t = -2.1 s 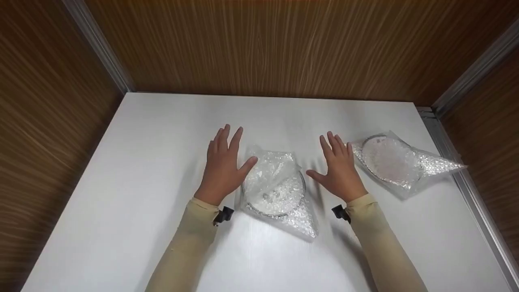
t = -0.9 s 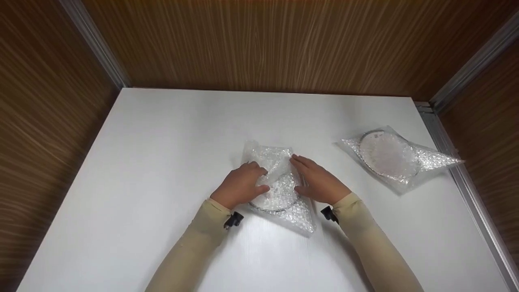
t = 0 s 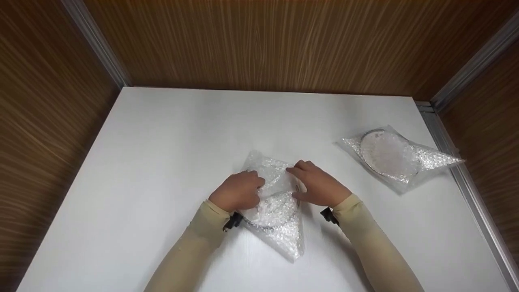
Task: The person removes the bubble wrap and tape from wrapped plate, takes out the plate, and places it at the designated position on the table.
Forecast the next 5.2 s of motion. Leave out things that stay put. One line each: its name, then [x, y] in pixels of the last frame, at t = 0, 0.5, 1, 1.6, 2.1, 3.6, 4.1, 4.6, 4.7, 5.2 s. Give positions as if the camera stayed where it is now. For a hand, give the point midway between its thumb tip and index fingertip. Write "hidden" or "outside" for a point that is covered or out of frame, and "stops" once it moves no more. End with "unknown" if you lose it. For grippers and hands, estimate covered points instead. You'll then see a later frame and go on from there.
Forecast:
left hand: [258, 193] [285, 183] [292, 184] [295, 185] stops

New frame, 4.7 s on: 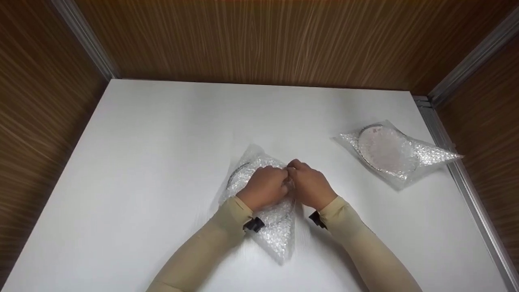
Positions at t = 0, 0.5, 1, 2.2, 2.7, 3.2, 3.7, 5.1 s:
clear bubble wrap sheet: [262, 199] [263, 198] [263, 199] [262, 200] [262, 201] [262, 201] [258, 197] [253, 192]
strip of clear tape: hidden hidden hidden [273, 157] [270, 154] [263, 145] [241, 132] [194, 136]
left hand: [293, 181] [293, 179] [292, 183] [278, 162] [275, 158] [265, 142] [239, 124] [199, 130]
right hand: [292, 178] [292, 179] [289, 179] [271, 193] [267, 207] stops

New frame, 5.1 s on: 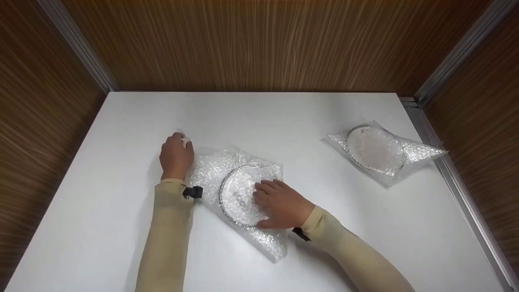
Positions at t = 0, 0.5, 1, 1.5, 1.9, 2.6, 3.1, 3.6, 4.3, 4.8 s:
round plate with red characters and dark rim: [252, 195] [252, 195] [252, 195] [253, 194] [258, 190] [260, 189] [263, 189] stops
strip of clear tape: [181, 135] [177, 165] stops
left hand: [193, 136] [233, 161] [231, 174] [235, 174] [242, 181] [245, 182] [248, 186] stops
right hand: [260, 208] [260, 208] [259, 208] [265, 201] [273, 195] [274, 193] [275, 191] [274, 204] stops

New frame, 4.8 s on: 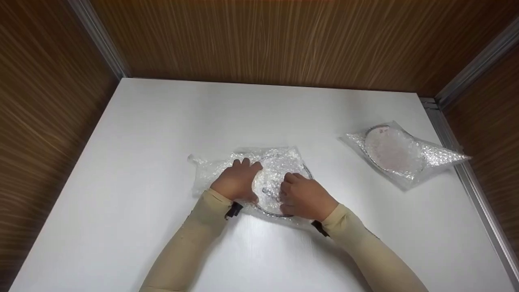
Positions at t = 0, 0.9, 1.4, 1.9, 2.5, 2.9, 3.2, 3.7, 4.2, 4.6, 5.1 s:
left hand: [263, 183] [263, 183] [263, 183] [263, 183] [264, 182] [266, 182] [265, 181] [263, 180] [260, 177] [257, 174] [257, 174]
right hand: [289, 199] [294, 188] [302, 171] [301, 173] [304, 170] [307, 166] [310, 165] [312, 166] [315, 163] [317, 151] [321, 156]

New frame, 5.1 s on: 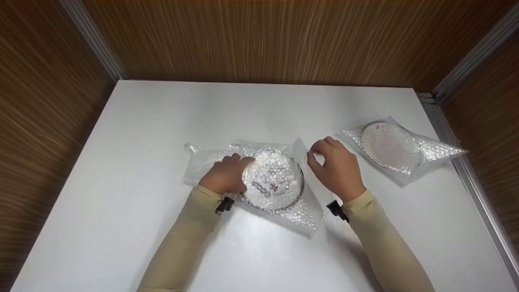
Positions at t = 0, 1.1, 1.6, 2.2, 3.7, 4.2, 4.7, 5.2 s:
round plate with red characters and dark rim: [272, 180] [260, 175] stops
left hand: [253, 172] [240, 162] [240, 162] [240, 163] [241, 163] [246, 164] [255, 180] [252, 178]
right hand: [316, 153] [326, 146] [329, 146] [349, 166] [354, 181] [354, 185] [357, 181] [340, 163]

